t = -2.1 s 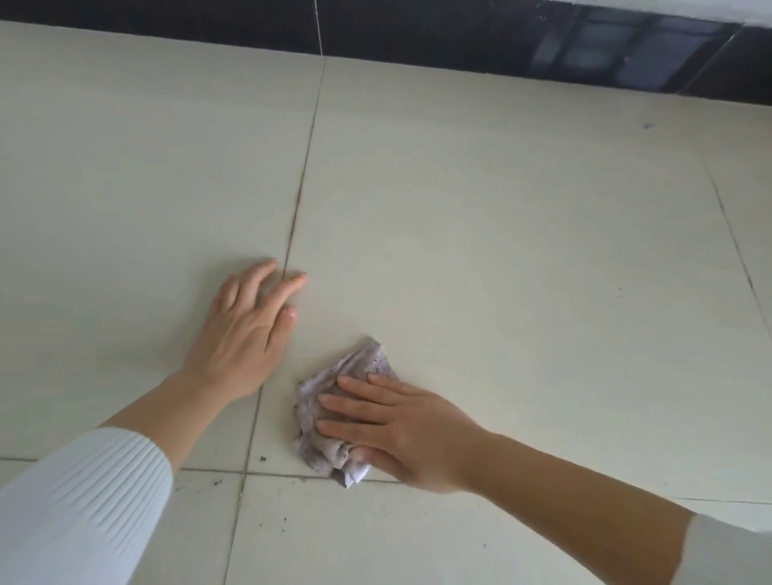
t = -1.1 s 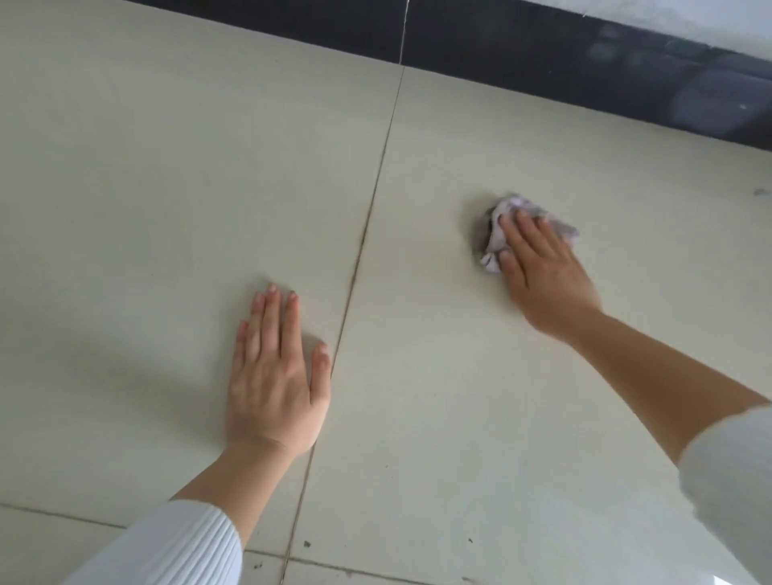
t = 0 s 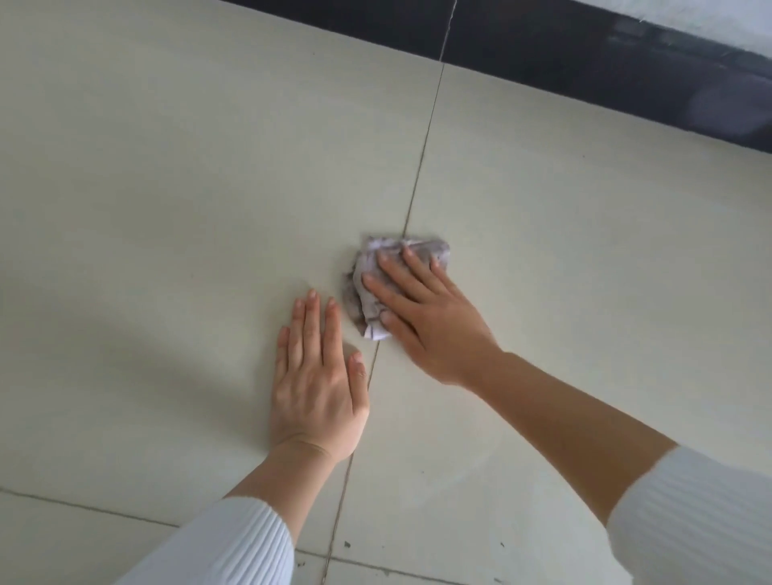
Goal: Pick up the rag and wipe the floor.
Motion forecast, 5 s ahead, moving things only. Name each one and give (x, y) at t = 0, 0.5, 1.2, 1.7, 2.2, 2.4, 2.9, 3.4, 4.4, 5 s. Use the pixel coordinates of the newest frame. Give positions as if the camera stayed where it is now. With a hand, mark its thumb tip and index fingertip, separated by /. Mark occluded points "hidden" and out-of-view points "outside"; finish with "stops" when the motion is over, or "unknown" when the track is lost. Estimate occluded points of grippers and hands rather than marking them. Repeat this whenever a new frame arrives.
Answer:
crumpled gray-purple rag: (394, 283) (476, 364) (435, 466) (481, 547) (526, 563) outside outside (573, 570) (477, 511) (211, 570)
left hand: (348, 354)/(323, 303) (351, 354)/(326, 305) (345, 380)/(330, 318) (295, 547)/(279, 454) outside/(238, 565) outside/(209, 582) outside/(242, 528) outside/(205, 535) outside/(78, 553) (29, 572)/(32, 485)
right hand: (386, 315)/(370, 276) (453, 384)/(457, 338) (433, 500)/(415, 443) outside/(452, 527) outside/(507, 526) outside/(627, 566) outside (541, 581)/(564, 527) (442, 525)/(472, 470) outside/(208, 555)

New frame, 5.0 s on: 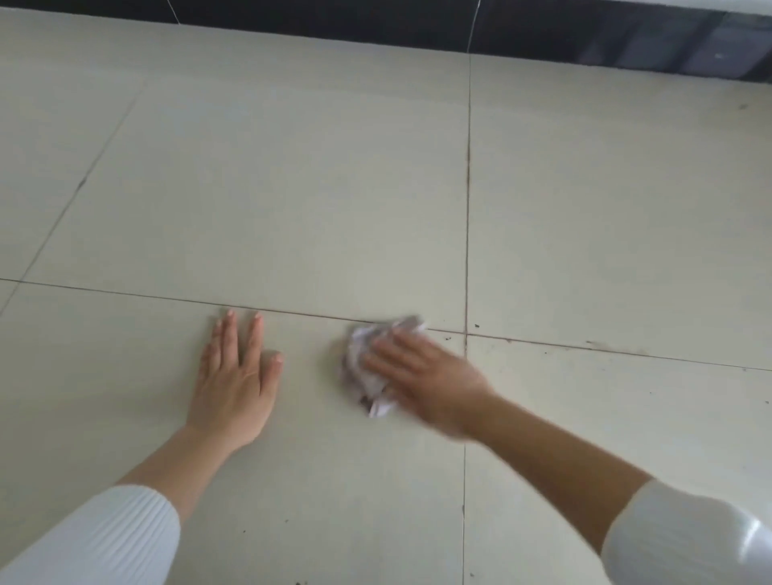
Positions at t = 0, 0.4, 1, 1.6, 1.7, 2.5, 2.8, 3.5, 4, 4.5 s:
crumpled gray-purple rag: (381, 362) (421, 262) (398, 296) (289, 326) (276, 379) (514, 175) (408, 168) (395, 130) (450, 118) (318, 138)
left hand: (271, 352)/(251, 320) (275, 352)/(258, 313) (256, 343)/(256, 314) (229, 311)/(235, 295) (230, 300)/(233, 277) (310, 231)/(290, 206) (308, 229)/(290, 205) (307, 232)/(291, 209) stops
right hand: (394, 391)/(374, 359) (403, 282)/(406, 254) (397, 324)/(385, 300) (287, 357)/(272, 330) (295, 402)/(270, 382) (497, 181)/(510, 162) (396, 184)/(394, 163) (379, 142)/(385, 124) (435, 126)/(447, 108) (312, 155)/(303, 139)

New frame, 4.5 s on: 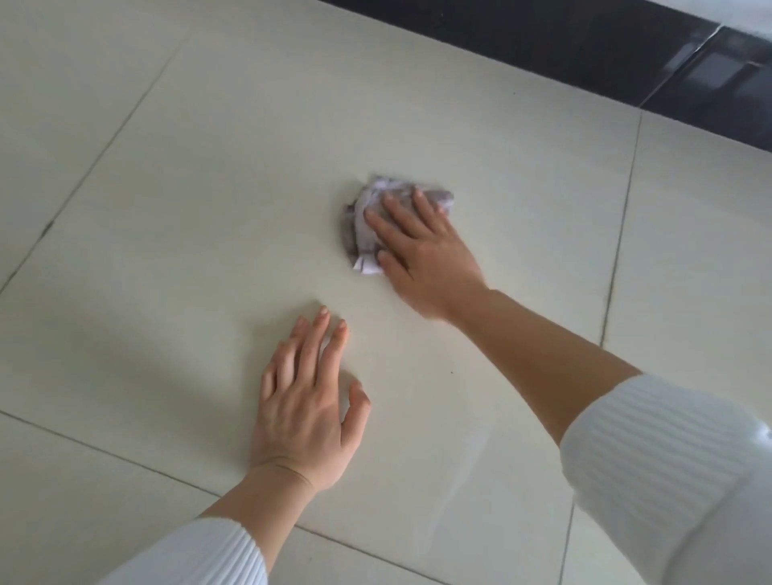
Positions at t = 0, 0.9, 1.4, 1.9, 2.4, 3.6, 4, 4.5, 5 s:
crumpled gray-purple rag: (393, 222) (404, 510) (529, 312) (317, 583) (446, 535) outside outside outside (372, 438)
left hand: (350, 386)/(336, 327) (358, 390)/(339, 331) (364, 387)/(342, 323) (317, 468)/(314, 379) outside/(153, 582) outside/(123, 553) outside/(5, 513) (34, 580)/(45, 496) (5, 532)/outside
right hand: (380, 252)/(371, 212) (390, 565)/(388, 495) (494, 321)/(516, 282) outside/(293, 552) (400, 550)/(434, 490) outside outside/(398, 573) outside (345, 462)/(369, 404)

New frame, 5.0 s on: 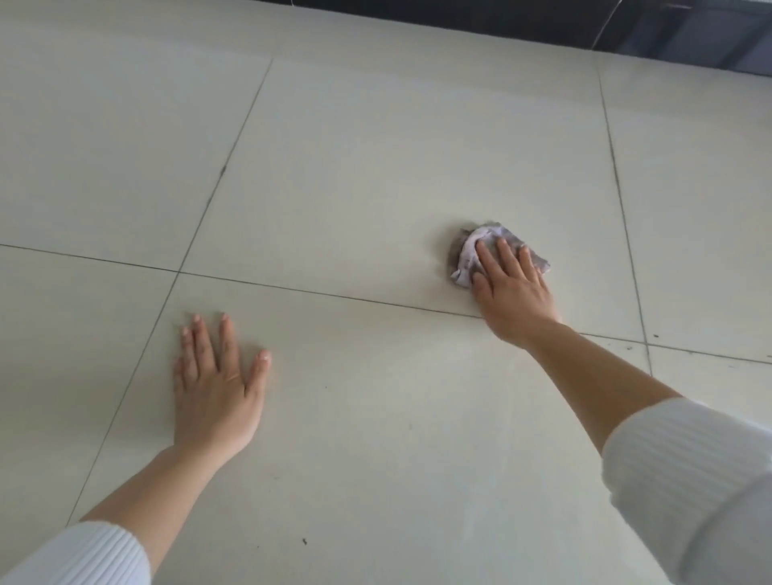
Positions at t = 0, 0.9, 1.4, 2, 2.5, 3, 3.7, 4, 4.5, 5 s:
crumpled gray-purple rag: (492, 255) (447, 227) (241, 389) (431, 258) (322, 361) (497, 175) (348, 269) (431, 181) (362, 111) (387, 99)
left hand: (261, 351)/(220, 316) (231, 345)/(225, 318) (181, 313)/(200, 299) (202, 328)/(213, 317) (227, 317)/(219, 295) (266, 215)/(246, 184) (268, 225)/(252, 198) stops
right hand: (478, 271)/(481, 240) (431, 240)/(440, 209) (244, 416)/(211, 385) (409, 276)/(419, 247) (341, 384)/(319, 356) (474, 182)/(492, 163) (328, 293)/(340, 273) (405, 195)/(432, 175) (341, 129)/(354, 105) (366, 110)/(384, 92)

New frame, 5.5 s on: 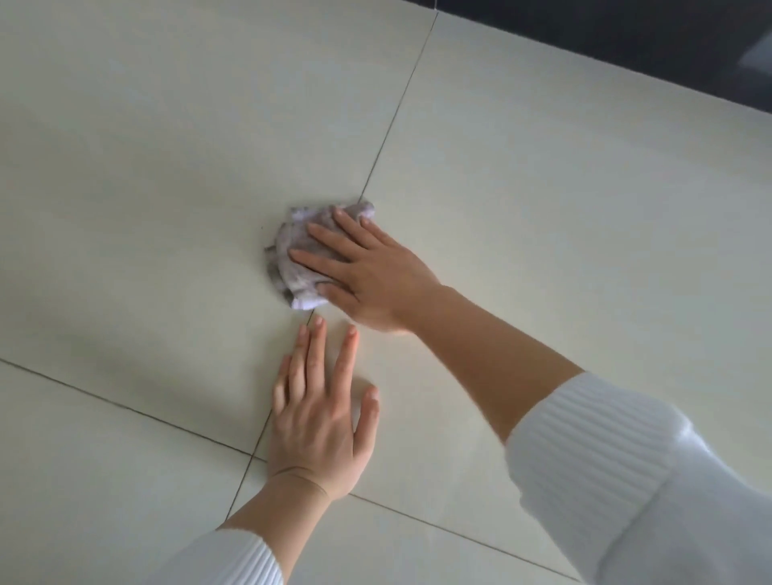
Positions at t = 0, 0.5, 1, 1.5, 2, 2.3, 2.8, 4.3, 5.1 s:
crumpled gray-purple rag: (316, 253) (522, 309) (440, 476) (341, 372) (540, 419) (357, 487) (437, 487) outside (173, 519)
left hand: (365, 388)/(344, 334) (367, 388)/(347, 329) (269, 396)/(225, 318) (261, 393)/(219, 318) (263, 398)/(220, 321) (265, 397)/(221, 320) (227, 426)/(226, 342) (82, 518)/(95, 434) outside
right hand: (324, 284)/(300, 245) (491, 330)/(512, 287) (434, 524)/(425, 457) (312, 407)/(322, 344) (504, 435)/(542, 388) (317, 524)/(330, 459) (405, 505)/(438, 448) outside (123, 560)/(176, 489)

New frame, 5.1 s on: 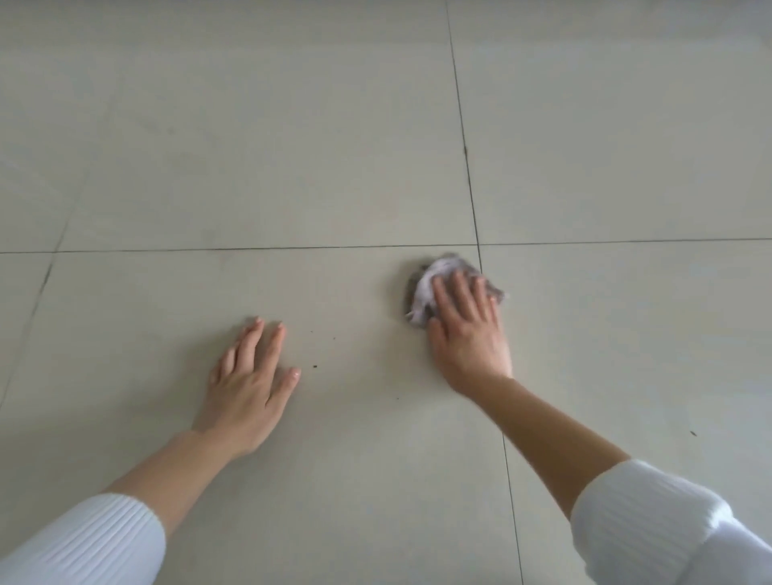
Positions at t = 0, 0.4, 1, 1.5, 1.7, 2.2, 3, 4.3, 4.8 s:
crumpled gray-purple rag: (450, 289) (371, 412) (333, 341) (442, 248) (458, 220) (347, 292) (335, 236) (383, 88) (403, 88)
left hand: (294, 369)/(279, 324) (279, 316)/(247, 284) (272, 306)/(250, 288) (260, 304)/(251, 293) (261, 301)/(254, 292) (275, 246)/(256, 218) (271, 214)/(251, 191) (271, 215)/(253, 193) (272, 217)/(253, 197)
right hand: (434, 319)/(434, 286) (396, 432)/(373, 400) (331, 375)/(319, 340) (435, 268)/(436, 237) (440, 236)/(448, 207) (359, 308)/(341, 286) (341, 255)/(324, 234) (368, 105)/(374, 88) (391, 99)/(398, 80)

